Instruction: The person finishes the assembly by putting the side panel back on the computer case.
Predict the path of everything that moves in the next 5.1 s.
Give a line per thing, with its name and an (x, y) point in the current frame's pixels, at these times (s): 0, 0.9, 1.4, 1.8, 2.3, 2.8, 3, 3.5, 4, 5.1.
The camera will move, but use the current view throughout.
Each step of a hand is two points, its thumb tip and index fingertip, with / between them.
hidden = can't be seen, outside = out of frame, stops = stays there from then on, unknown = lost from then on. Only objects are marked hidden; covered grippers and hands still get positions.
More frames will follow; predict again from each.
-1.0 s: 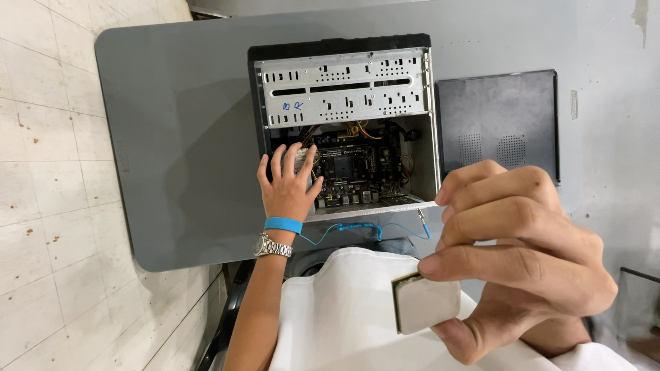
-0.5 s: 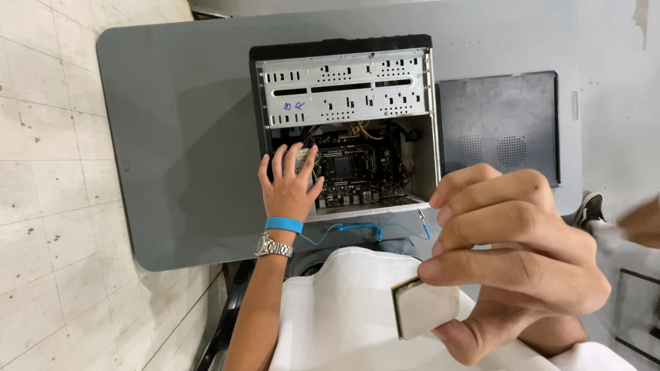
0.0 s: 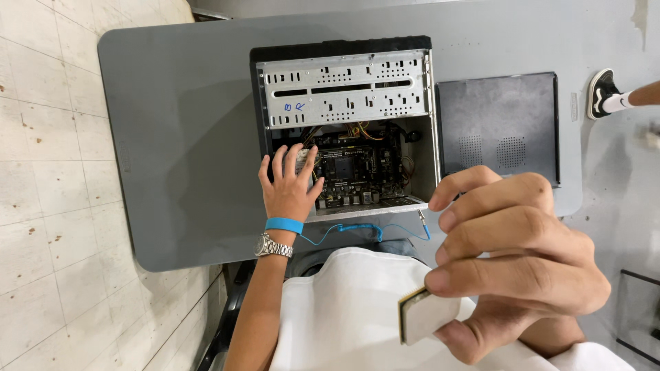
square CPU chip: (429, 314) (488, 229) (541, 216) (614, 146) (536, 191) (529, 188) (523, 180) (524, 177) (535, 172) (508, 187)
left hand: (322, 181)/(316, 154) (323, 181)/(317, 154) (323, 181)/(317, 155) (323, 181)/(317, 154) (320, 180)/(316, 156) (320, 181)/(318, 158) (319, 182)/(318, 158) (302, 180)/(280, 159) (302, 182)/(282, 165) (296, 182)/(281, 169)
right hand: (444, 339)/(433, 279) (517, 263)/(448, 231) (580, 252)/(498, 213) (639, 169)/(608, 127) (529, 201)/(528, 194) (532, 196)/(528, 193) (527, 188)/(523, 184) (529, 183)/(524, 180) (535, 183)/(541, 174) (516, 199)/(510, 184)

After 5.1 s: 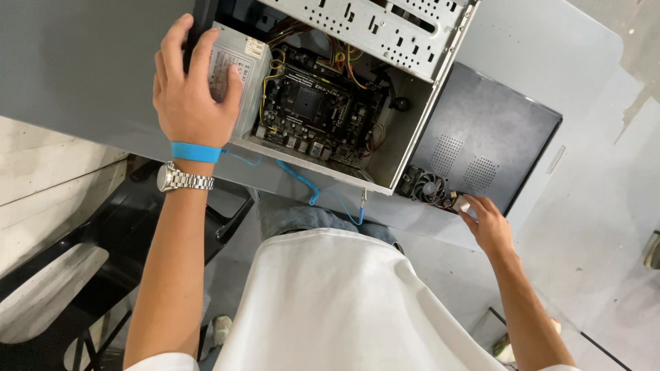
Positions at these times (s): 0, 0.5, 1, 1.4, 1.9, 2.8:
left hand: (232, 72)/(218, 40) (231, 70)/(219, 40) (227, 63)/(214, 27) (221, 49)/(215, 15) (225, 55)/(212, 12) (241, 65)/(214, 9)
right hand: (464, 219)/(466, 203) (463, 219)/(467, 201) (490, 193)/(490, 185) (441, 163)/(435, 159) (392, 109)/(363, 130) (321, 86)/(327, 95)

